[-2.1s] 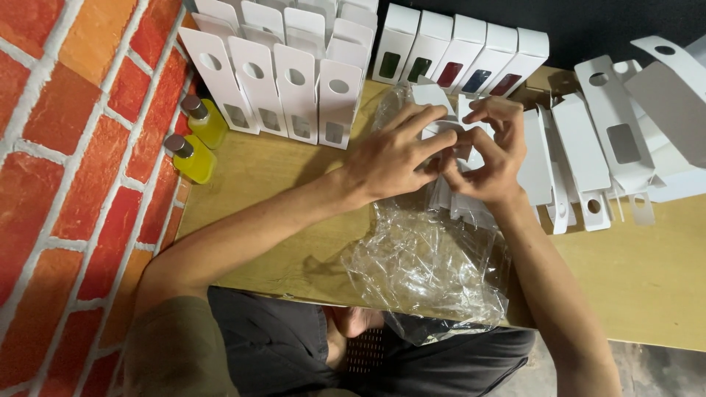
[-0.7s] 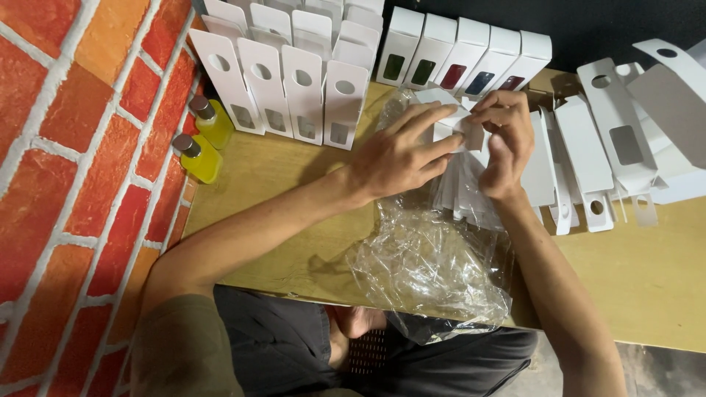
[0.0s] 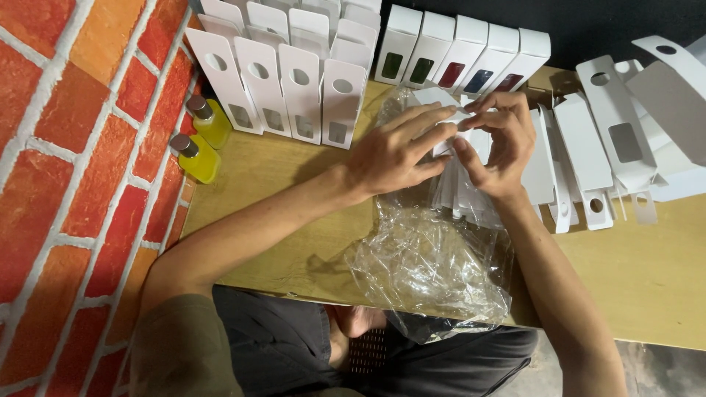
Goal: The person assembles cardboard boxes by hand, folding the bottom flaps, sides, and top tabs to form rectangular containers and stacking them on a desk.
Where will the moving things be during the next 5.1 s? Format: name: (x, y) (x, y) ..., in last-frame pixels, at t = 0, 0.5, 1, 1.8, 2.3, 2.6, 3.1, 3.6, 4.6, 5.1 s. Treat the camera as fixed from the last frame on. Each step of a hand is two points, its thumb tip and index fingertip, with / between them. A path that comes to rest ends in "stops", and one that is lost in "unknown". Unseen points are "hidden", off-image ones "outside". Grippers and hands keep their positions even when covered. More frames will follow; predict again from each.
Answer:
left hand: (448, 152)/(462, 131) (445, 153)/(462, 128) (445, 156)/(450, 148) (442, 149)/(455, 141) (435, 132)/(445, 137) (447, 154)/(443, 139) (448, 164)/(451, 142) (447, 162)/(458, 140) (444, 150)/(458, 131) (438, 148)/(454, 133)
right hand: (456, 140)/(466, 120) (468, 137)/(467, 123) (485, 148)/(475, 121) (465, 139)/(477, 125) (463, 134)/(460, 127) (462, 137)/(457, 132) (458, 132)/(458, 127) (472, 145)/(464, 127) (458, 138)/(460, 124) (460, 133)/(456, 127)

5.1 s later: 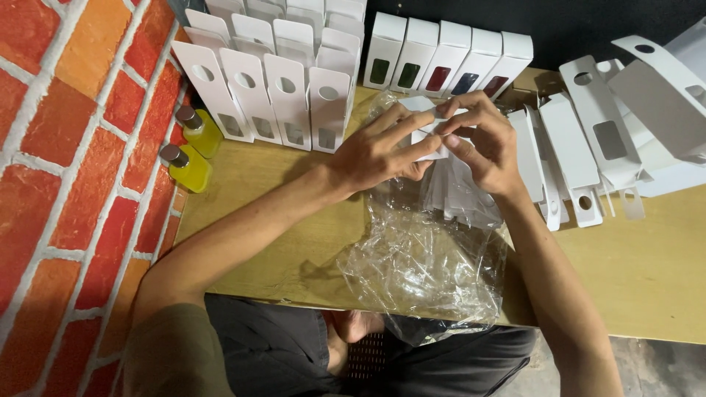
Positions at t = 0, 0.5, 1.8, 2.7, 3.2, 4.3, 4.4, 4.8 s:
white cardboard box with window: (428, 130) (424, 125) (423, 126) (429, 128) (434, 125) (414, 128) stops
left hand: (426, 151)/(440, 136) (425, 145)/(440, 138) (420, 147)/(432, 137) (423, 154)/(433, 141) (429, 152)/(440, 133) (398, 134)/(406, 99) stops
right hand: (446, 136)/(442, 130) (442, 135)/(443, 128) (441, 141)/(438, 136) (435, 139)/(430, 117) (437, 141)/(436, 113) (408, 167)/(403, 147) (413, 172)/(403, 148) (408, 176)/(402, 151)

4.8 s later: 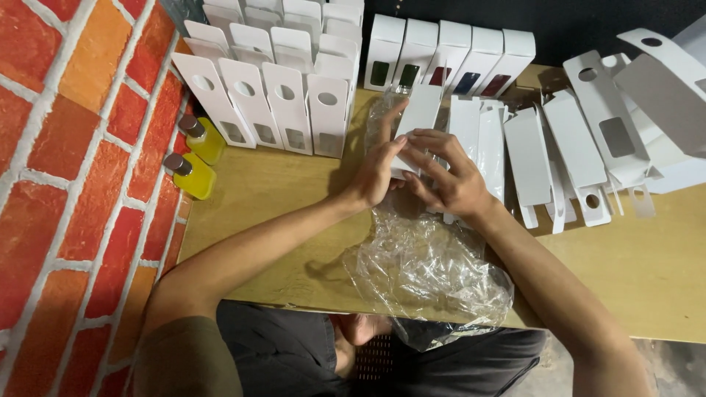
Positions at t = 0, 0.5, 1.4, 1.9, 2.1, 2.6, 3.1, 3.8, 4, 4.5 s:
white cardboard box with window: (417, 126) (423, 125) (430, 122) (449, 131) (432, 122) (505, 89) (230, 163) (205, 136) (200, 136) (207, 142)
left hand: (398, 136)/(403, 96) (408, 143)/(410, 94) (427, 162)/(408, 117) (441, 169)/(419, 114) (430, 158)/(417, 117) (436, 179)/(435, 125) (414, 191)/(427, 173) stops
right hand: (407, 175)/(401, 150) (414, 181)/(410, 158) (414, 168)/(434, 129) (412, 153)/(424, 125) (411, 163)/(430, 119) (452, 132)/(493, 90) (252, 195)/(262, 153) (225, 174)/(244, 136) (220, 172)/(238, 144) (253, 185)/(263, 162)

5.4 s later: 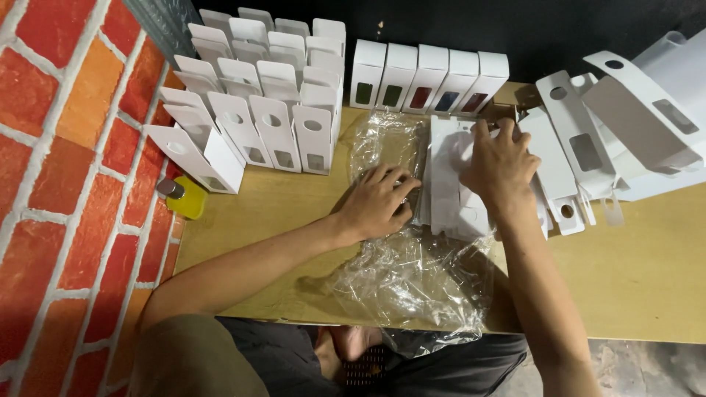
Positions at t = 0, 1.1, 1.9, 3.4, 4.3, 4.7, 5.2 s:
flat white cardboard box blank: (516, 171) (417, 155) (401, 163) (395, 175) stops
left hand: (406, 206)/(417, 185) (399, 185)/(385, 199) (408, 184)/(389, 197) (402, 160)/(391, 186) (405, 162)/(396, 179) (408, 153)/(395, 178) (403, 149)/(391, 172)
right hand: (459, 164)/(478, 136) (451, 152)/(454, 113) (398, 162)/(405, 165) (394, 174)/(407, 196) (393, 191)/(406, 198) (391, 194)/(402, 199) (387, 200)/(399, 204)

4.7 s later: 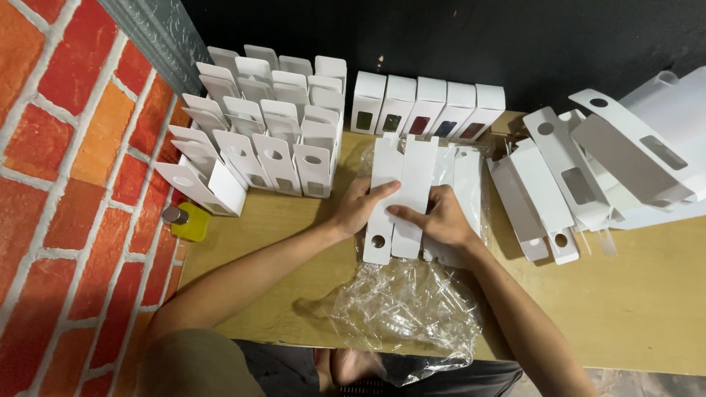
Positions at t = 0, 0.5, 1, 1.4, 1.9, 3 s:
flat white cardboard box blank: (397, 198) (394, 201) (394, 202) (398, 202) (398, 187) (403, 182)
left hand: (409, 177)/(396, 200) (404, 172)/(391, 194) (399, 170)/(390, 194) (402, 178)/(397, 204) (392, 177)/(387, 203) (407, 180)/(396, 208)
right hand: (392, 214)/(403, 219) (387, 221)/(399, 225) (401, 195)/(413, 224) (414, 173)/(420, 211) (406, 179)/(418, 210) (408, 182)/(414, 207)

